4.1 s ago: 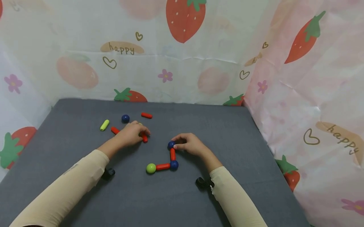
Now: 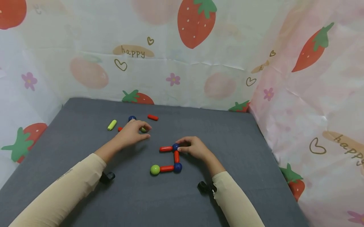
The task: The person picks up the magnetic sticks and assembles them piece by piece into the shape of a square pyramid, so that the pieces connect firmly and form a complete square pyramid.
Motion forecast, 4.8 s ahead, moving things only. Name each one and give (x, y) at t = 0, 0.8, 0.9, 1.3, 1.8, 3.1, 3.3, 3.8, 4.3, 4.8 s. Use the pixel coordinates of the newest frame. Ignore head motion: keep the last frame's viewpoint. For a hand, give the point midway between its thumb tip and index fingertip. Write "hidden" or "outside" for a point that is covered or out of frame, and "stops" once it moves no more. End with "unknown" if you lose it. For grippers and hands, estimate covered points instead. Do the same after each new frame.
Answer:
green magnetic ball: (144, 129) (145, 128) (145, 128) (146, 128) (150, 134) (156, 149) stops
left hand: (151, 131) (147, 126) (147, 127) (148, 127) (151, 134) (157, 147) (157, 147) (147, 141) (125, 141) (121, 144)

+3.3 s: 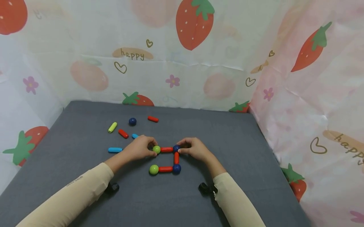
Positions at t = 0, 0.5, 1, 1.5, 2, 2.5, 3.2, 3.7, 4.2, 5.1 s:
light blue magnetic stick: (115, 150) (115, 150) (115, 150) (116, 150) (116, 149) (118, 149) (128, 147) (138, 151) (146, 154) (154, 158)
left hand: (157, 148) (147, 142) (125, 143) (121, 146) (121, 148) (123, 148) (131, 146) (140, 147) (148, 151) (154, 157)

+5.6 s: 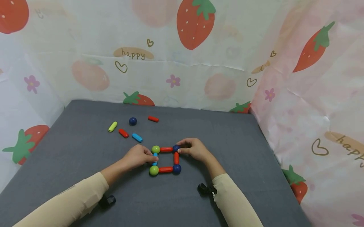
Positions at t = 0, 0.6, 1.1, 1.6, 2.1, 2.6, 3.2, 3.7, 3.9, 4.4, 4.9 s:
left hand: (155, 158) (155, 156) (154, 156) (151, 152) (144, 144) (140, 138) (139, 134) (141, 136) (141, 136) (141, 136) (144, 134)

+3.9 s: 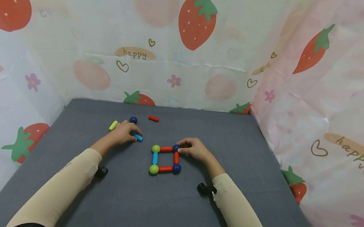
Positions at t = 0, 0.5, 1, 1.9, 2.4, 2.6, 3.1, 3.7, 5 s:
magnetic ball-and-stick frame: (176, 168) (176, 168) (176, 168) (176, 168) (176, 168) (176, 168) (176, 168) (176, 168) (177, 158)
red magnetic stick: (167, 149) (167, 149) (167, 149) (167, 149) (167, 149) (167, 149) (167, 149) (167, 149) (160, 145)
light blue magnetic stick: (138, 137) (138, 136) (143, 133) (151, 147) (153, 161) (154, 162) (155, 163) (154, 162) (158, 161)
left hand: (141, 136) (141, 135) (145, 133) (151, 147) (154, 160) (155, 161) (155, 161) (154, 146) (153, 146)

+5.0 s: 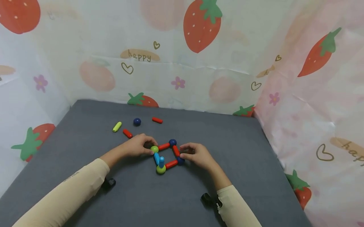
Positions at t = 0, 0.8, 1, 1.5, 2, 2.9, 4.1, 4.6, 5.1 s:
magnetic ball-and-stick frame: (180, 160) (180, 155) (180, 154) (180, 149) stops
green magnetic ball: (154, 149) (153, 151) (153, 153) (154, 157) stops
light blue magnetic stick: (157, 158) (158, 159) (159, 160) (163, 163) stops
light blue magnetic stick: (162, 162) (164, 162) (167, 162) (173, 161) stops
left hand: (156, 147) (155, 149) (154, 151) (154, 154) (155, 157) (144, 144) (131, 132) (131, 133) (133, 133)

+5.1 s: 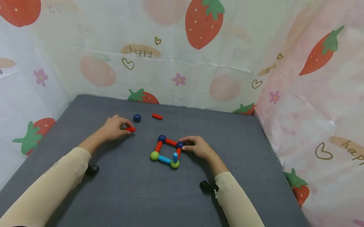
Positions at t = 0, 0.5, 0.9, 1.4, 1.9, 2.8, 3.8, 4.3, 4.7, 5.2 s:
magnetic ball-and-stick frame: (180, 145) (180, 145) (180, 145) (180, 145) (179, 145) (178, 144) (176, 141) (171, 139) (169, 138) (167, 137)
red magnetic stick: (159, 146) (159, 146) (159, 146) (159, 146) (160, 145) (159, 146) (156, 146) (154, 150) (154, 152) (155, 154)
green magnetic ball: (155, 156) (155, 156) (155, 156) (155, 156) (155, 158) (155, 159) (156, 160) (157, 161) (158, 162) (162, 163)
light blue magnetic stick: (175, 158) (175, 158) (175, 158) (175, 158) (176, 158) (178, 157) (178, 154) (178, 150) (179, 149) (180, 146)
red magnetic stick: (130, 129) (138, 132) (146, 137) (154, 146) (157, 151) (157, 152) (157, 153) (158, 154) (159, 155) (163, 157)
left hand: (134, 130) (140, 133) (147, 138) (155, 146) (158, 150) (157, 139) (158, 138) (154, 139) (153, 141) (152, 144)
right hand: (179, 143) (178, 142) (178, 142) (178, 142) (178, 142) (178, 141) (179, 138) (182, 147) (177, 150) (177, 148)

